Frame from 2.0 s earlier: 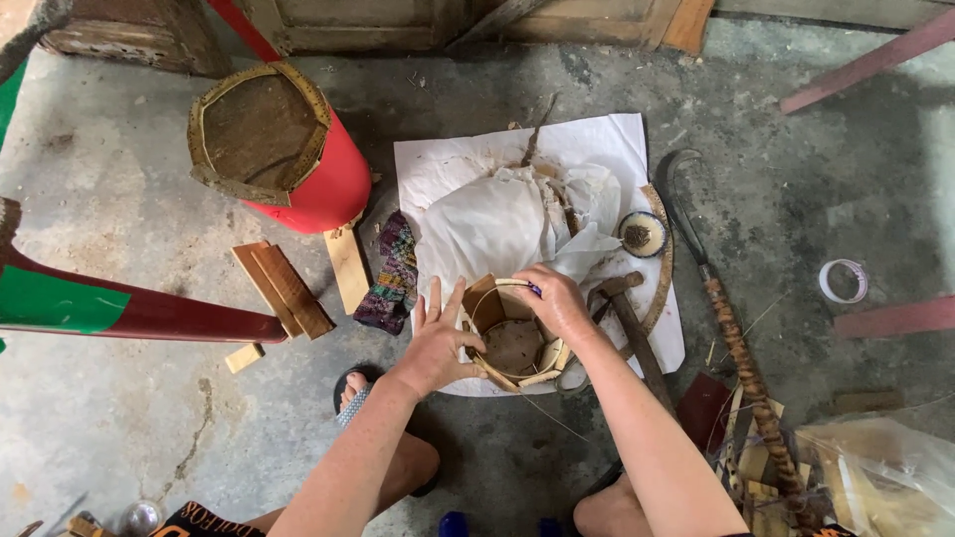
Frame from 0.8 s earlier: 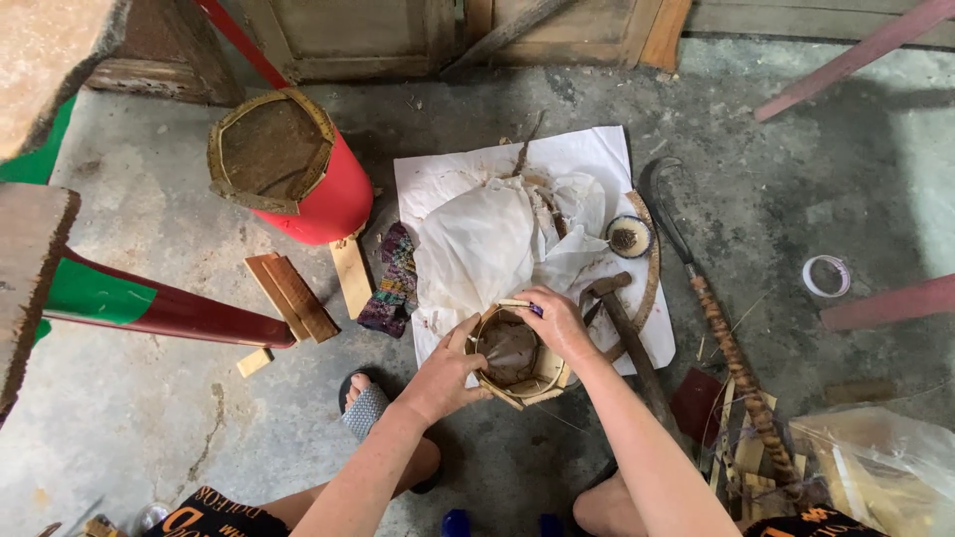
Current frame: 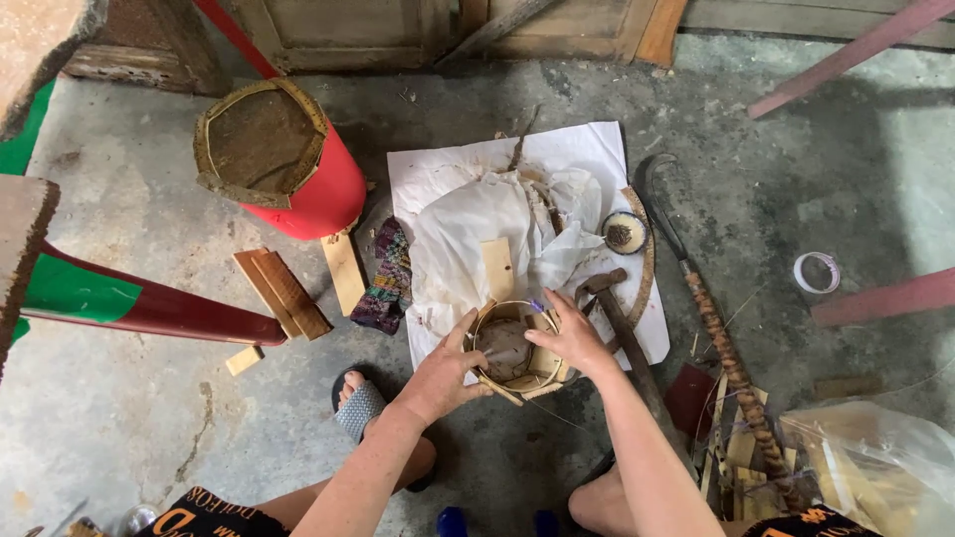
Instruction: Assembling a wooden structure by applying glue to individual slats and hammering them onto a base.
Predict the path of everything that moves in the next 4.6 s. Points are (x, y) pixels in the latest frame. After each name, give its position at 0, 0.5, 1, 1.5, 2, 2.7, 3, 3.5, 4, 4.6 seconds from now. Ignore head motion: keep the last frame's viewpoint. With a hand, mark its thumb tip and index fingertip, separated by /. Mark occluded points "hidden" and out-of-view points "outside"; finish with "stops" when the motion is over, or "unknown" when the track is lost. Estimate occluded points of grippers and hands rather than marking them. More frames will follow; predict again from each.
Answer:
wooden slat barrel frame: (518, 351) (519, 351) (523, 353) (523, 354) (520, 357) (531, 337) (526, 244) (502, 161) (494, 151) (492, 153)
pale wooden slat with a knot: (498, 268) (498, 269) (523, 294) (532, 299) (525, 303) (530, 274) (525, 178) (499, 106) (492, 103) (485, 114)
left hand: (490, 393)/(485, 368) (492, 395)/(484, 370) (494, 392)/(488, 375) (501, 396)/(488, 376) (493, 401)/(486, 382) (503, 401)/(500, 371) (503, 300)/(495, 277) (493, 216)/(482, 202) (490, 209)/(482, 196) (494, 217)/(481, 209)
right hand: (526, 338)/(545, 288) (492, 256)/(497, 218) (523, 284)/(526, 280) (526, 322)/(527, 295) (530, 322)/(520, 299) (548, 294)/(527, 264) (548, 205)/(525, 174) (519, 139)/(499, 119) (506, 135)/(489, 120) (490, 151)/(475, 137)

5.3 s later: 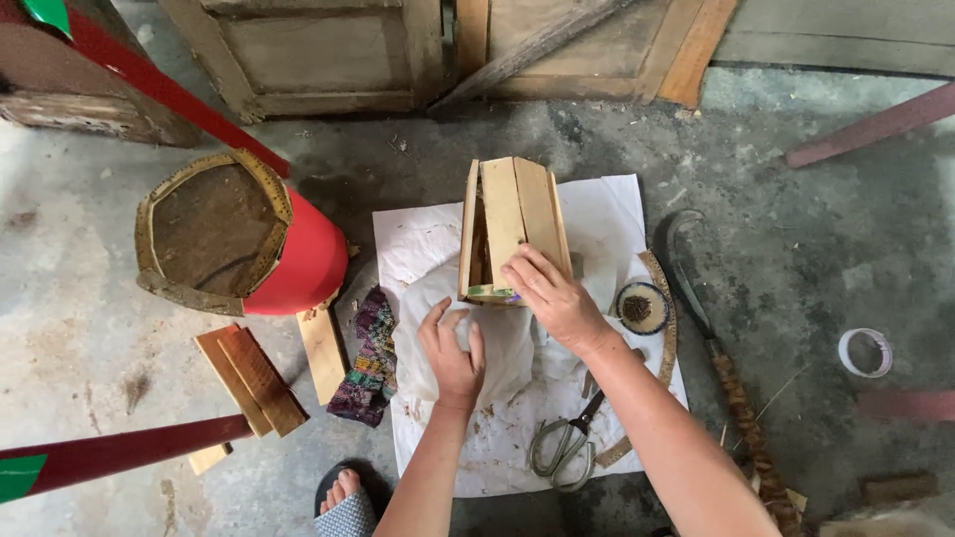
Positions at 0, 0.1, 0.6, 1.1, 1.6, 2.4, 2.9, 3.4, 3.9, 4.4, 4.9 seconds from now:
pale wooden slat with a knot: (503, 221) (502, 221) (500, 221) (500, 223) (501, 228) (499, 226) (492, 234) (487, 241) (492, 239) (510, 230) (505, 220)
left hand: (476, 324)/(468, 312) (475, 311)/(472, 294) (493, 313)/(508, 268) (496, 304)/(500, 274) (526, 301)/(518, 280) (519, 298)/(516, 278) (511, 306)/(507, 280) (493, 335)/(498, 326) (500, 318)/(502, 325) (490, 311)/(491, 315) (500, 313)/(492, 300)
right hand: (520, 278)/(503, 263) (518, 279)/(505, 264) (521, 287)/(507, 270) (524, 307)/(511, 268) (546, 268)/(530, 260) (509, 321)/(503, 316) (512, 316)/(508, 310) (519, 314)/(516, 323) (525, 320)/(519, 321) (524, 320)/(521, 322) (518, 312)/(516, 315)

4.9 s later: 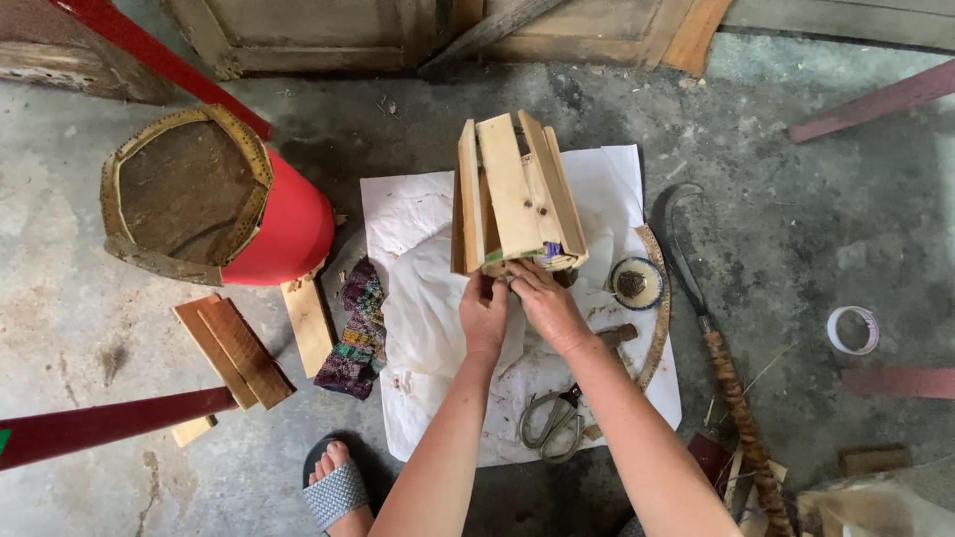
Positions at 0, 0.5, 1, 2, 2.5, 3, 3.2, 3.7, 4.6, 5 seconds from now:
pale wooden slat with a knot: (509, 185) (506, 185) (502, 186) (494, 186) stops
left hand: (501, 283)/(492, 269) (503, 290)/(510, 279) (489, 275)/(502, 265) (490, 282)/(495, 289) (484, 282)/(487, 289) (493, 279)/(505, 274) (495, 277)/(506, 270) (501, 273)/(511, 265) (521, 273)/(518, 258) (510, 269)/(516, 268)
right hand: (519, 282)/(518, 285) (520, 284)/(517, 287) (519, 291)/(517, 289) (533, 291)/(534, 290) (529, 282)/(525, 282) (527, 262)/(526, 262) (526, 265)/(522, 265) (534, 267)/(530, 265) (528, 273)/(525, 265) (529, 275)/(524, 272)

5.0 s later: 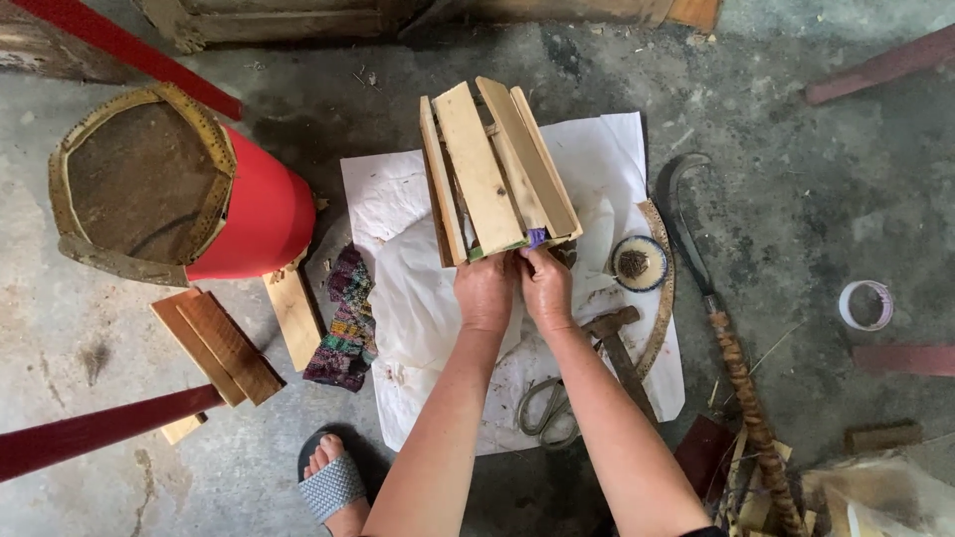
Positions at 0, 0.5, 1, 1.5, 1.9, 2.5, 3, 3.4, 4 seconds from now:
hammer with wooden handle: (625, 365) (625, 365) (621, 361) (621, 348) (547, 323) (510, 309) (525, 317) (580, 345) (556, 355)
left hand: (501, 253)/(507, 252) (510, 252)/(508, 252) (503, 253)/(512, 250) (493, 259)/(502, 254) (452, 303)/(459, 294) (426, 329)/(433, 316) (490, 264)/(500, 245) (496, 268)/(506, 247) (498, 268)/(498, 274)
right hand: (521, 259)/(516, 257) (526, 265)/(518, 253) (609, 370)/(637, 356) (616, 370)/(636, 351) (548, 338)/(563, 313) (529, 322)/(554, 293) (541, 330)/(557, 348) (588, 356)/(611, 335) (580, 333)/(584, 308)

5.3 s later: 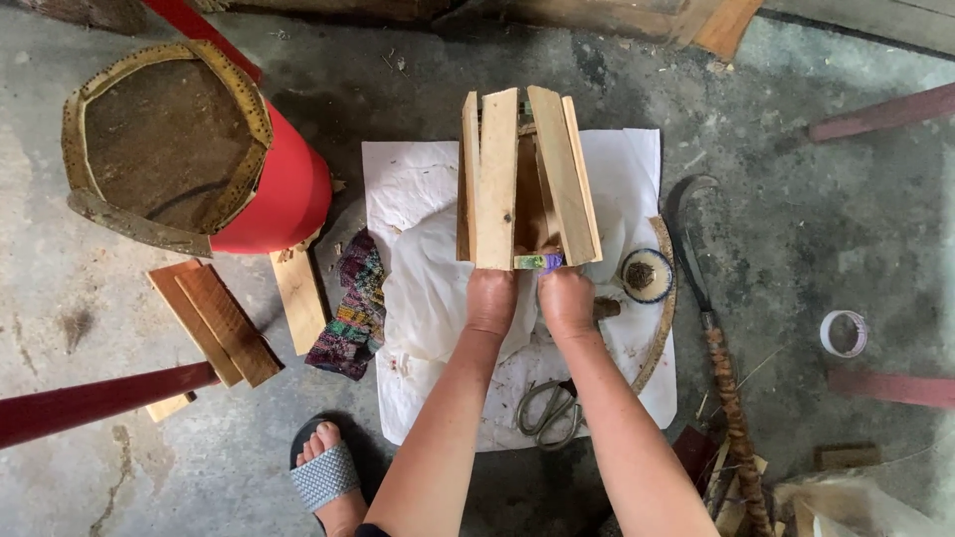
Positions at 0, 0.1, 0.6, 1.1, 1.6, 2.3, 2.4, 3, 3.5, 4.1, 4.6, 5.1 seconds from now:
right hand: (545, 275)/(551, 287) (541, 273)/(546, 287) (545, 267)/(545, 272) (542, 262)/(539, 245) (543, 258)/(542, 246) (545, 261)/(544, 253) (544, 263)/(544, 254) (538, 259)/(540, 255) (525, 266)/(525, 254) (530, 255)/(533, 250) (531, 255)/(532, 251) (535, 261)/(535, 252)

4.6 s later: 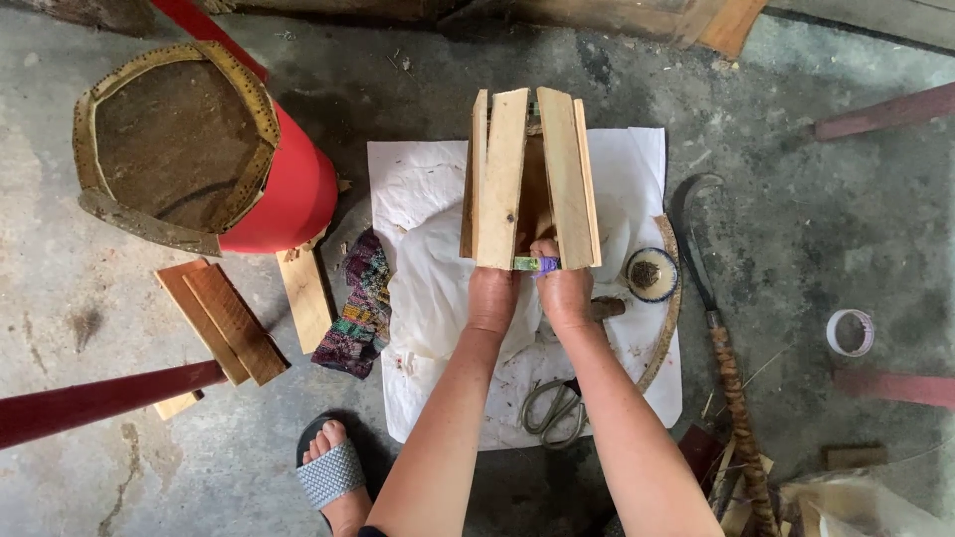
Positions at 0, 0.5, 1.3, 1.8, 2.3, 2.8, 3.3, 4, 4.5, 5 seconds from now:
hammer with wooden handle: (606, 321) (606, 321) (606, 321) (606, 321) (606, 321) (601, 363) (601, 372) (572, 370) (550, 349) (550, 345)
right hand: (533, 254)/(533, 249) (537, 259)/(536, 250) (535, 265)/(535, 251) (533, 262)/(532, 254) (528, 264)/(529, 258) (580, 348)/(586, 327) (592, 412)/(616, 381) (559, 403)/(580, 381) (546, 370)/(562, 348) (545, 366)/(564, 345)

